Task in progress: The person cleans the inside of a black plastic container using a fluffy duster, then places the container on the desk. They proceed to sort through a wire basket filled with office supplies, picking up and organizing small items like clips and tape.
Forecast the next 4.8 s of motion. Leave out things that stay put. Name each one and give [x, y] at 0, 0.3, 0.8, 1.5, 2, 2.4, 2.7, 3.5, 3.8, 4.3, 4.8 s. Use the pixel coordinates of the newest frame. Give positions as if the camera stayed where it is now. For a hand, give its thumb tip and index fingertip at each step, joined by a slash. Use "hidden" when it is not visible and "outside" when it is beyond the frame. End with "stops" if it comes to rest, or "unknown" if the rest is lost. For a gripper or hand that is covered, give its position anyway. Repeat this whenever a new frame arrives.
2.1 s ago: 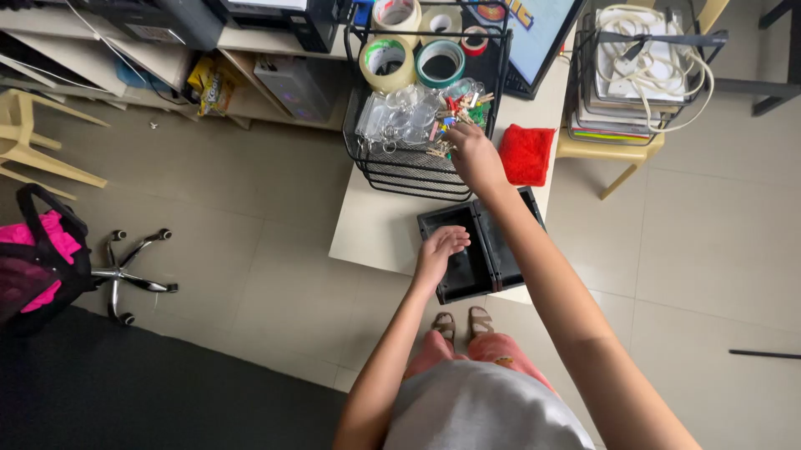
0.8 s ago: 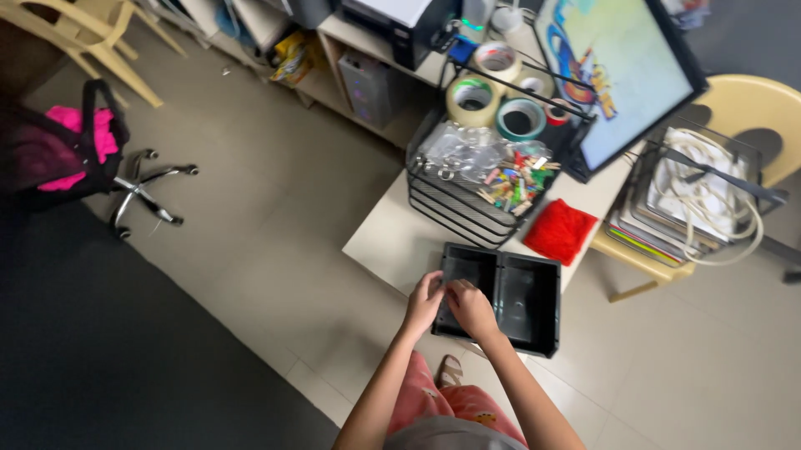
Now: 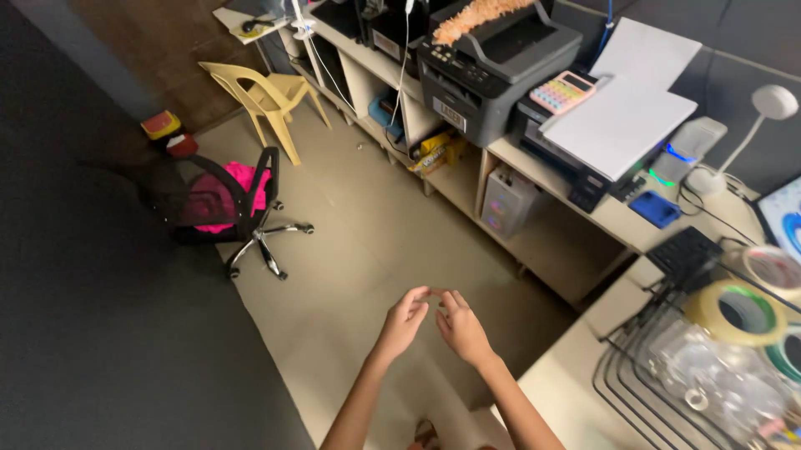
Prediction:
orange and white fluffy duster: [478, 15] [478, 15] [478, 15] [479, 18] [534, 34] [529, 223] [445, 406] outside outside outside outside
left hand: [427, 306]/[426, 289] [427, 229]/[428, 216] [442, 126]/[442, 114] [459, 84]/[464, 87] [463, 121]/[475, 115] [443, 253]/[463, 255] [393, 362]/[409, 373] outside outside outside outside
right hand: [439, 315]/[433, 291] [432, 236]/[431, 216] [443, 135]/[444, 119] [466, 69]/[471, 71] [501, 95]/[519, 93] [500, 253]/[515, 263] [442, 412]/[445, 414] outside outside outside outside

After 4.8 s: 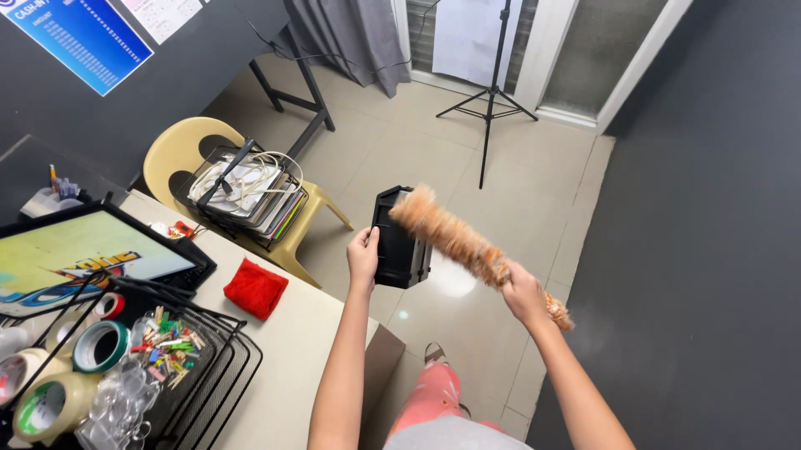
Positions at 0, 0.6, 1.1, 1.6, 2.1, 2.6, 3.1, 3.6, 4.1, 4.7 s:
black two-compartment plastic container: [400, 240] [387, 226] [391, 225] [379, 231] [345, 240] [353, 244] [346, 254] [353, 267] [353, 262] [389, 253]
orange and white fluffy duster: [477, 254] [455, 211] [463, 174] [413, 220] [418, 189] [418, 201] [408, 205] [421, 167] [423, 165] [377, 188]
left hand: [376, 227]/[381, 227] [364, 208]/[366, 217] [339, 234]/[349, 241] [329, 260]/[337, 248] [318, 276]/[329, 263] [355, 275]/[366, 253] [365, 266]/[373, 247] [361, 270]/[363, 258] [348, 275]/[349, 270] [409, 230]/[384, 243]
right hand: [511, 278]/[503, 257] [491, 223]/[481, 206] [483, 198]/[478, 191] [451, 224]/[441, 215] [440, 198]/[437, 195] [447, 204]/[441, 201] [442, 201]/[436, 199] [448, 165]/[439, 161] [453, 167]/[444, 162] [417, 199]/[407, 188]

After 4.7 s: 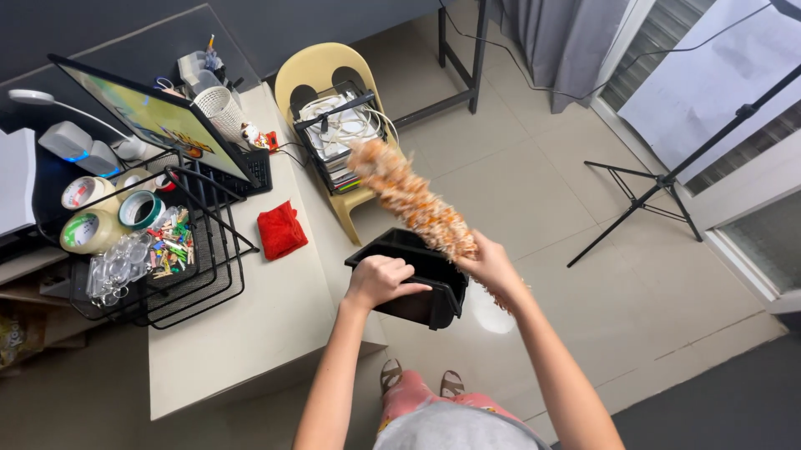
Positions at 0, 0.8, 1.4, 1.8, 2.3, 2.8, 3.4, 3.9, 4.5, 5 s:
black two-compartment plastic container: [411, 278] [429, 264] [416, 258] [396, 247] [390, 231] [355, 233] [338, 205] [346, 186] [365, 194] [379, 205]
orange and white fluffy duster: [432, 220] [428, 242] [420, 284] [437, 254] [376, 254] [404, 231] [404, 261] [409, 288] [434, 298] [432, 294]
left hand: [426, 284]/[397, 278] [380, 275]/[362, 271] [367, 274]/[338, 261] [360, 262]/[319, 248] [356, 246]/[313, 242] [312, 248]/[278, 240] [308, 248]/[266, 226] [316, 251]/[273, 212] [313, 254]/[307, 223] [314, 250]/[327, 231]
right hand: [459, 256]/[462, 237] [453, 269]/[457, 254] [460, 312]/[434, 276] [465, 287]/[455, 251] [403, 292]/[397, 263] [428, 267]/[424, 235] [431, 295]/[429, 265] [420, 311]/[397, 284] [434, 303]/[404, 273] [434, 300]/[407, 274]

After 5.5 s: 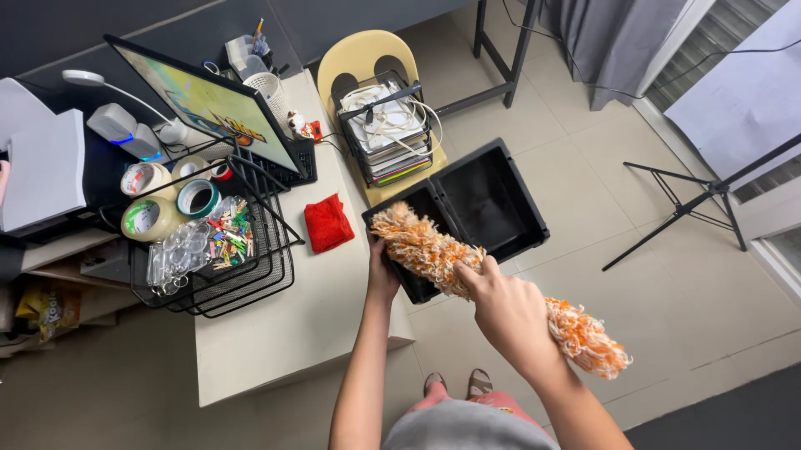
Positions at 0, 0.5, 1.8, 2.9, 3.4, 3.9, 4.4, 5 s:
black two-compartment plastic container: [453, 219] [466, 246] [462, 257] [419, 250] [417, 253] [420, 255] [415, 245] [408, 226]
orange and white fluffy duster: [491, 286] [509, 259] [505, 248] [508, 262] [512, 269] [530, 266] [501, 289] [507, 304]
left hand: [380, 239]/[393, 225] [417, 240]/[399, 211] [396, 225]/[401, 226] [409, 226]/[378, 201] [407, 229]/[374, 204] [401, 227]/[369, 208] [400, 240]/[367, 214] [394, 248]/[361, 224]
right hand: [485, 293]/[455, 259] [487, 256]/[476, 247] [497, 251]/[470, 238] [494, 266]/[472, 261] [485, 271]/[470, 266] [517, 268]/[492, 262] [487, 293]/[465, 280] [506, 305]/[481, 291]

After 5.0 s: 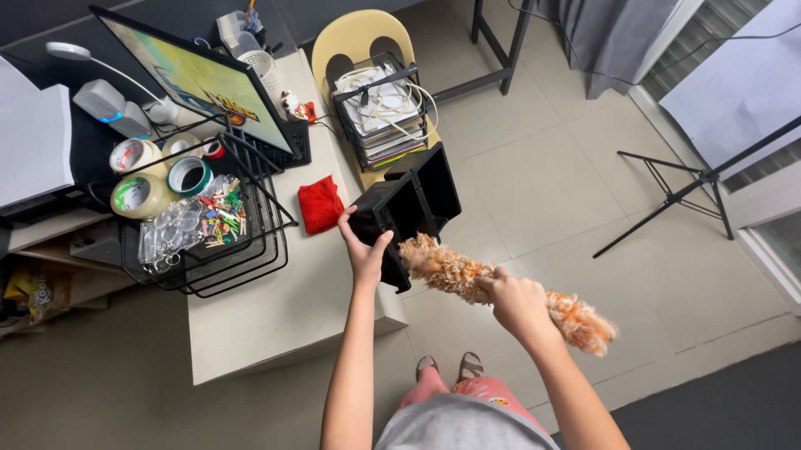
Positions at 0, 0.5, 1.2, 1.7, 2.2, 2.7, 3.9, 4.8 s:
black two-compartment plastic container: [405, 212] [420, 205] [453, 217] [454, 214] [433, 213] [420, 217] [415, 202] [413, 192]
orange and white fluffy duster: [503, 292] [479, 285] [493, 283] [487, 268] [476, 260] [464, 269] [471, 269] [454, 274]
left hand: [392, 235]/[358, 209] [364, 251]/[345, 223] [382, 250]/[372, 213] [381, 242]/[374, 211] [380, 236]/[363, 217] [392, 238]/[362, 223] [372, 244]/[344, 211] [351, 248]/[326, 212]
right hand: [502, 293]/[477, 279] [486, 297]/[464, 270] [490, 288]/[463, 267] [484, 275]/[457, 253] [477, 267]/[449, 249] [457, 273]/[444, 247] [474, 277]/[450, 246] [472, 293]/[445, 265]

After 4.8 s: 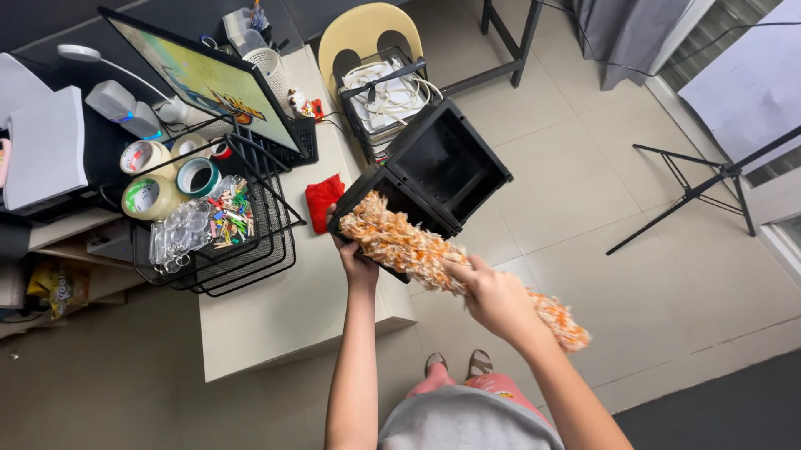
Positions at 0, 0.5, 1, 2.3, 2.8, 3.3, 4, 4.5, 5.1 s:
black two-compartment plastic container: [419, 189] [423, 189] [422, 189] [406, 174] [398, 186] [397, 196] [385, 201] [407, 196] [410, 181]
orange and white fluffy duster: [459, 271] [484, 268] [495, 274] [482, 285] [493, 297] [463, 264] [511, 275] [463, 258] [481, 284]
left hand: [357, 245]/[333, 208] [361, 245]/[337, 206] [361, 243]/[336, 201] [380, 231]/[344, 192] [384, 219]/[345, 190] [373, 207]/[339, 185] [362, 209]/[326, 188] [391, 210]/[356, 183] [393, 218]/[360, 185]
right hand: [477, 291]/[450, 262] [498, 287]/[471, 261] [508, 292]/[478, 267] [487, 304]/[463, 277] [489, 301]/[465, 273] [471, 283]/[453, 260] [506, 297]/[517, 261] [468, 273]/[450, 244] [478, 287]/[463, 264]

